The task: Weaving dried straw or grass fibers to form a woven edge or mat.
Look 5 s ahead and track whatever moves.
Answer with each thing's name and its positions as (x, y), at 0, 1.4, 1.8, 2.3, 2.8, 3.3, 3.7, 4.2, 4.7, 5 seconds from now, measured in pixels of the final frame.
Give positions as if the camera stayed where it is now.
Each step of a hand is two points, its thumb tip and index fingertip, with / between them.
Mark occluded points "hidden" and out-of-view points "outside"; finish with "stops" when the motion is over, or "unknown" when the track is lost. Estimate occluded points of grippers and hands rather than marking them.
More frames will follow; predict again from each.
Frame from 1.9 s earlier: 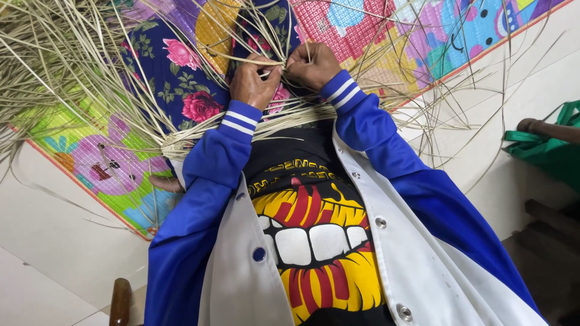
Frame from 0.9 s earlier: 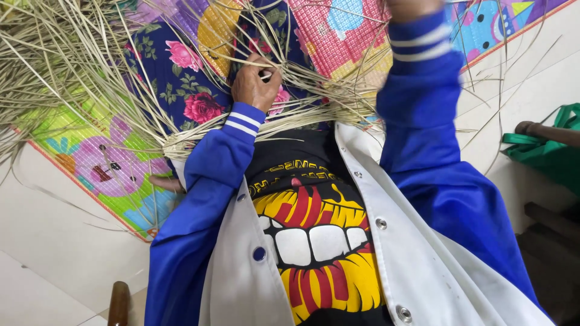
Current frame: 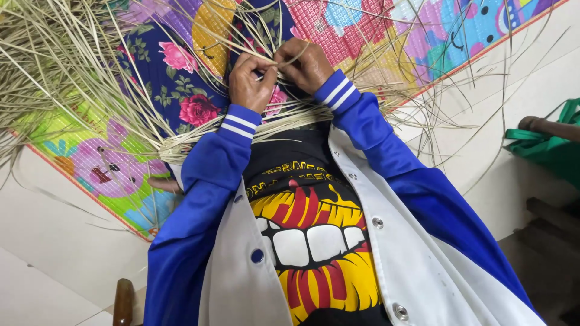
woven straw piece with loose ends: (275, 63) (270, 67) (268, 70) (272, 70) (267, 72) (264, 67) (269, 68) (271, 69) stops
left hand: (272, 71)/(270, 71) (263, 71)/(255, 73) (262, 72)/(259, 78) (265, 74)/(261, 78) (263, 77)/(260, 78) (261, 73)/(256, 79) (263, 74)/(261, 77) (264, 72)/(264, 72) stops
right hand: (280, 66)/(280, 64) (277, 69)/(278, 64) (276, 73)/(273, 68) (282, 60)/(282, 55) (271, 70)/(275, 62) (266, 64)/(264, 57) (275, 69)/(280, 66) (277, 80)/(278, 78) (276, 64)/(280, 59) (278, 75)/(282, 70)

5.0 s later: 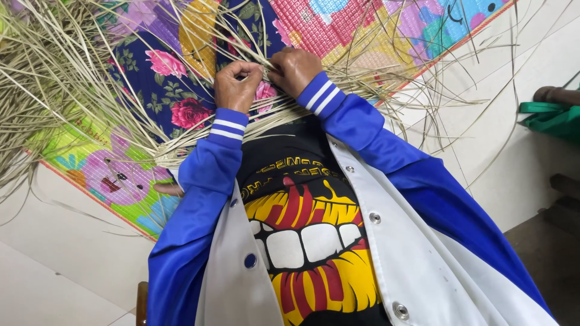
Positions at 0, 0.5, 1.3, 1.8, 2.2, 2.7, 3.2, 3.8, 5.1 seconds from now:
right hand: (273, 73)/(276, 67) (273, 74)/(278, 69) (265, 59)/(270, 65) (272, 62)/(271, 54) (267, 64)/(267, 59) (267, 72)/(266, 66) (271, 78)/(269, 74) (346, 35)/(345, 30) (271, 79)/(274, 77)

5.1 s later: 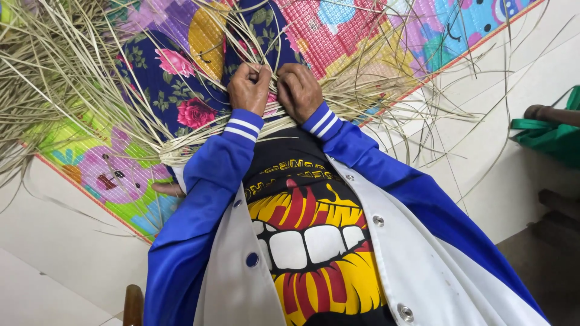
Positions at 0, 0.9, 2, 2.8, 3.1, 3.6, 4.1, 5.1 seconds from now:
woven straw piece with loose ends: (273, 75) (271, 85) (270, 81) (267, 58) (267, 60) stops
left hand: (267, 69)/(264, 74) (246, 86)/(240, 87) (254, 68)/(257, 65) (258, 62)/(257, 58) (259, 68)/(255, 69) (261, 67)/(259, 67) (266, 67)/(266, 63) (269, 67)/(267, 68)
right hand: (277, 81)/(280, 80) (274, 83)/(279, 86) (279, 83)/(282, 84) (270, 65)/(279, 66) (271, 67)/(279, 65) (269, 68)/(282, 49) (274, 65)/(276, 61) (277, 52)/(273, 54)

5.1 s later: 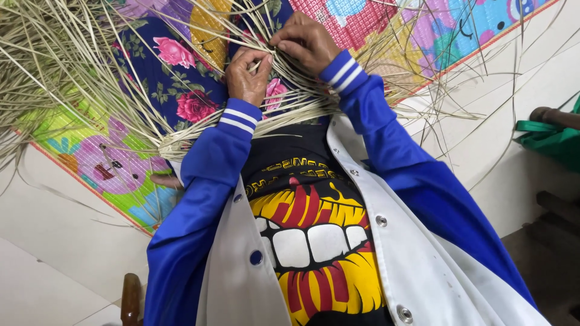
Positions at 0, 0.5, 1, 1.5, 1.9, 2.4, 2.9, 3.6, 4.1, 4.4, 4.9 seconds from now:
left hand: (271, 59)/(268, 60) (271, 59)/(268, 60) (267, 60)/(263, 62) (265, 57)/(262, 59) (267, 58)/(263, 61) (265, 61)/(264, 62) (260, 52)/(258, 57) (262, 55)/(259, 58) (261, 54)/(260, 56) (262, 56)/(259, 56) (256, 74)/(256, 67)
right hand: (279, 43)/(275, 45) (263, 45)/(264, 42) (276, 59)/(282, 54) (273, 52)/(274, 44) (274, 47)/(273, 45) (276, 65)/(275, 61) (265, 73)/(281, 38) (317, 109)/(329, 79) (263, 77)/(282, 65) (260, 73)/(280, 79) (269, 66)/(272, 80)

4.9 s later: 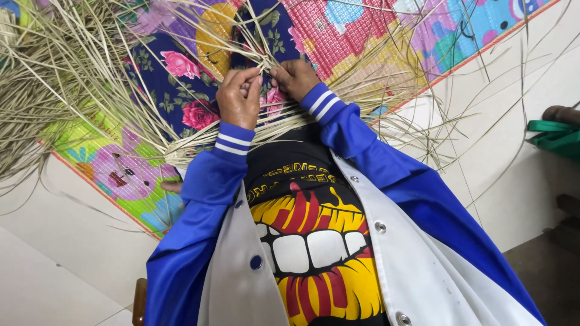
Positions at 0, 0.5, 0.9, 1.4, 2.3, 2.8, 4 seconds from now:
woven straw piece with loose ends: (266, 64) (268, 66) (262, 61) (245, 54) (257, 49) stops
single long straw strand: hidden hidden hidden hidden hidden outside (315, 86)
left hand: (259, 80)/(259, 73) (263, 71)/(258, 65) (259, 61)/(254, 69) (254, 63)/(240, 60) (210, 152)/(201, 156) (209, 118)/(208, 118) (307, 94)/(306, 95)
right hand: (272, 72)/(276, 85) (270, 77)/(275, 89) (291, 90)/(294, 94) (363, 66)/(361, 59) outside outside/(365, 10) (324, 76)/(327, 82)

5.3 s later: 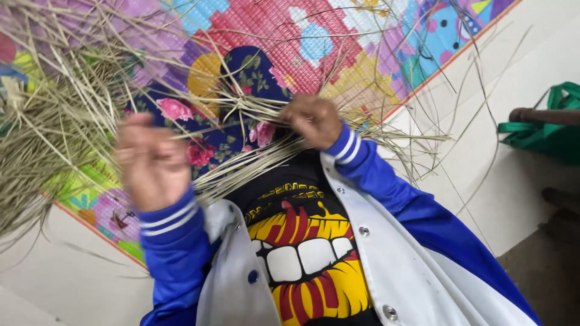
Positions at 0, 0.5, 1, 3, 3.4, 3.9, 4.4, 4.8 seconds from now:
single long straw strand: (217, 129) (203, 125) (185, 115) hidden (234, 79) (183, 96) (239, 61) (237, 107)
right hand: (291, 112)/(284, 115) (379, 62)/(376, 64) (349, 46)/(348, 48) (299, 40)/(288, 34) (251, 72)/(238, 72) (310, 97)/(304, 100) (322, 58)/(317, 64) (257, 110)/(257, 111)

